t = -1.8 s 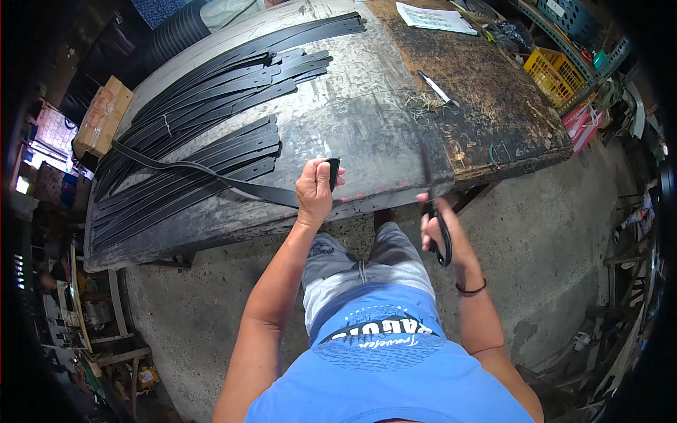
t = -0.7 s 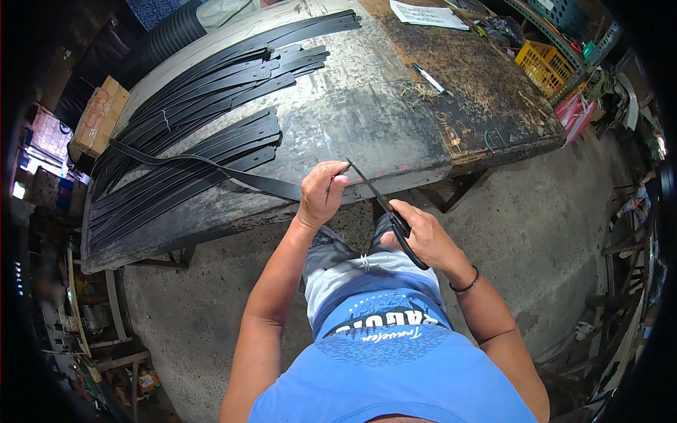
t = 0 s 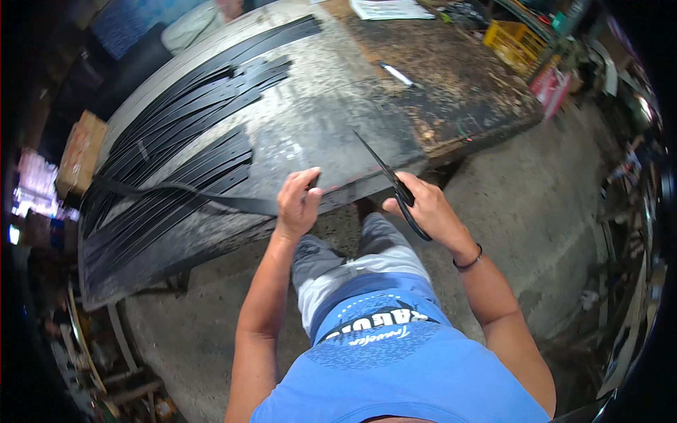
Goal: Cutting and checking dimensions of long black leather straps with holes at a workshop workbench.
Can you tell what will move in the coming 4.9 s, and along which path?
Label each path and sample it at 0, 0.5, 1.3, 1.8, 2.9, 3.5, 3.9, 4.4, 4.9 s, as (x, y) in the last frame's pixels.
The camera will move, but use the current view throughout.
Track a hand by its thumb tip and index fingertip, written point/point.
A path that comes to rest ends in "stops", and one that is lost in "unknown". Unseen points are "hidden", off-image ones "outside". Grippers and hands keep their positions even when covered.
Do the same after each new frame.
large black-handled scissors: (397, 185) (429, 108) (425, 95) (434, 98) (450, 78) stops
long black leather strap: (203, 196) (201, 215) (203, 215) (202, 215) (202, 215) (202, 215) (202, 215) (198, 220) (211, 215)
thin curved green tool: (461, 127) (461, 127) (461, 127) (461, 127) (468, 136) (505, 159) (466, 280) (475, 272) (470, 283)
left hand: (318, 186)/(315, 171) (339, 184)/(338, 164) (340, 187)/(336, 159) (386, 114)/(374, 95) (306, 179)/(300, 157) (330, 210)/(319, 172) (376, 188)/(371, 167) (330, 130)/(298, 117) (416, 229)/(423, 216)
right hand: (385, 207)/(397, 178) (429, 120)/(438, 95) (438, 116)/(428, 82) (445, 119)/(436, 83) (465, 127)/(458, 119) (510, 160)/(511, 158) (471, 278)/(469, 279) (479, 273)/(477, 273) (475, 281)/(472, 285)

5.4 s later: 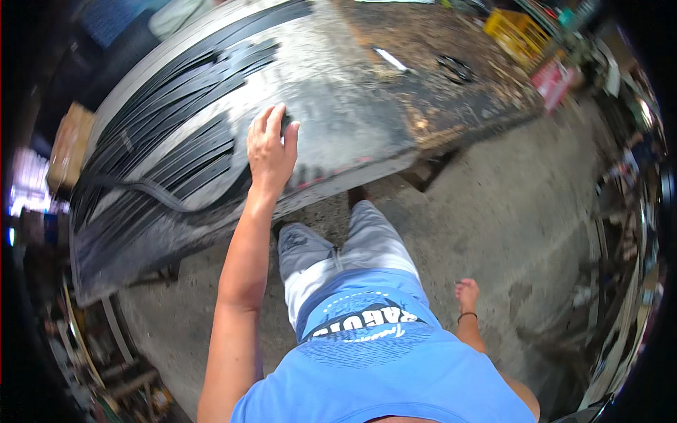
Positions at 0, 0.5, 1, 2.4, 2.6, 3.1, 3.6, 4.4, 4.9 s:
long black leather strap: (182, 209) (164, 232) (163, 232) (166, 233) (168, 235) (159, 235) (158, 238) (165, 230) (165, 230)
thin curved green tool: (461, 282) (495, 242) (394, 110) (317, 148) (315, 149) (310, 149) (324, 131) (316, 147) (315, 148)
left hand: (295, 125)/(283, 106) (274, 166)/(275, 160) (305, 175)/(295, 163) (305, 174)/(295, 165) (307, 175)/(297, 165) (303, 173)/(294, 165) (301, 174)/(298, 157) (306, 174)/(292, 169) (306, 174)/(291, 168)
right hand: (463, 283)/(461, 281) (504, 238)/(499, 239) (408, 112)/(404, 110) (326, 149)/(332, 147) (326, 149)/(331, 147) (322, 146)/(326, 145) (331, 131)/(334, 133) (326, 149)/(331, 147) (325, 150)/(329, 148)

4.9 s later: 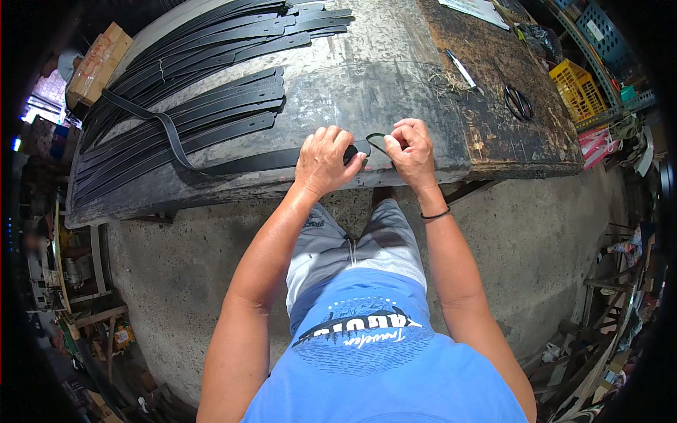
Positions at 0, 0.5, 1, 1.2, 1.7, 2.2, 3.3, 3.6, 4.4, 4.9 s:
thin curved green tool: (380, 134) (396, 119) (396, 118) (384, 132) (390, 123) (378, 137) stops
left hand: (361, 156)/(348, 145) (361, 156)/(363, 139) (351, 152)/(346, 146) (350, 151)/(345, 149) (358, 152)/(357, 148) (354, 147)/(352, 144) (351, 158)/(342, 161) (349, 156)/(341, 159) (349, 157)/(343, 154) (359, 181)/(361, 162)
right hand: (389, 139)/(394, 139) (406, 124)/(407, 130) (410, 122)/(408, 129) (395, 133)/(399, 136) (400, 130)/(403, 133) (388, 140)/(394, 143) stops

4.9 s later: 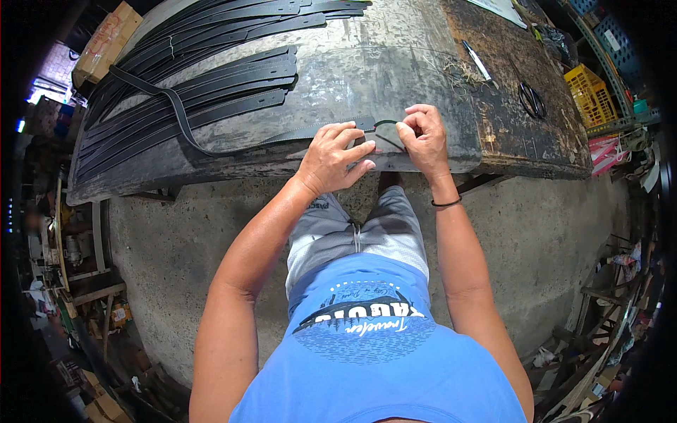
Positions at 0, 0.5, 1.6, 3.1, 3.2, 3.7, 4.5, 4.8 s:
long black leather strap: (200, 149) (201, 150) (200, 149) (184, 156) (218, 136) (257, 102) (203, 137) (189, 131)
thin curved green tool: (389, 121) (387, 124) (387, 122) (370, 87) (372, 71) (400, 78) (431, 85) (437, 79)
left hand: (369, 163)/(371, 145) (366, 163)/(355, 151) (368, 164)/(350, 152) (360, 121)/(354, 115) (333, 100)/(321, 105) (343, 109)/(334, 103) (288, 152)/(286, 129) (243, 139)/(239, 134)
right hand: (401, 125)/(406, 128) (398, 127)/(403, 128) (397, 127)/(403, 128) (404, 104)/(405, 102) (379, 80)/(379, 87) (406, 88)/(407, 93) (436, 92)/(430, 93) (443, 89)/(435, 90)

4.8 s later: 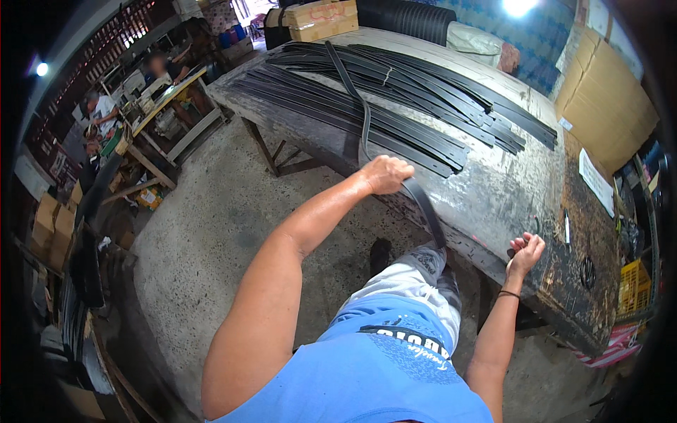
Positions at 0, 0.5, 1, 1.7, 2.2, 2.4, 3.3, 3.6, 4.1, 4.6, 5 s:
long black leather strap: (365, 143) (415, 189) (427, 188) (373, 133) (362, 120) stops
long black leather strap: hidden hidden hidden hidden hidden hidden hidden (400, 96) (401, 97) (364, 106) (355, 155)
thin curved green tool: (536, 226) (543, 247) (593, 271) (513, 178) (528, 157) (559, 234) (551, 270) (549, 278) (551, 287) (551, 275) (565, 310)
left hand: (405, 180)/(405, 174) (498, 250)/(501, 233) (470, 225)/(461, 201) (360, 133)/(357, 119) (399, 166)/(405, 147) (445, 192)/(452, 172) (441, 135)/(437, 124) (433, 113)/(430, 102) (436, 106)/(430, 98) (402, 116)/(409, 109) (427, 206)/(437, 184)
right hand: (536, 235)/(531, 234) (553, 259)/(545, 256) (597, 277)/(596, 278) (521, 183)/(521, 184) (530, 167)/(529, 169) (567, 239)/(564, 239) (556, 279)/(551, 278) (554, 286)/(550, 285) (556, 293)/(552, 292) (557, 283)/(552, 283) (568, 313)/(569, 309)

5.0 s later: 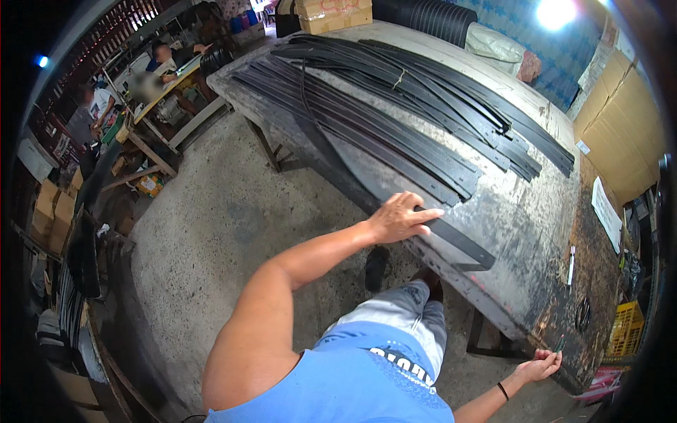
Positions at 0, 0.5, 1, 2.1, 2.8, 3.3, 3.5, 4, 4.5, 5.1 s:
long black leather strap: (352, 174) (385, 195) (400, 197) (390, 187) stops
thin curved green tool: (554, 350) hidden hidden (510, 264) (503, 266) (503, 266) (509, 266) (518, 265) stops
left hand: (427, 237)/(440, 214) (477, 302)/(497, 285) (485, 322)/(506, 311) (478, 267)/(482, 259) (477, 269)/(482, 259) unknown
right hand: (556, 355)/(559, 350) (475, 403)/(471, 401) (456, 412)/(450, 411) (513, 269)/(512, 275) (505, 272)/(508, 276) (505, 272)/(507, 276) (512, 273)/(512, 278) (519, 275)/(517, 280) stops

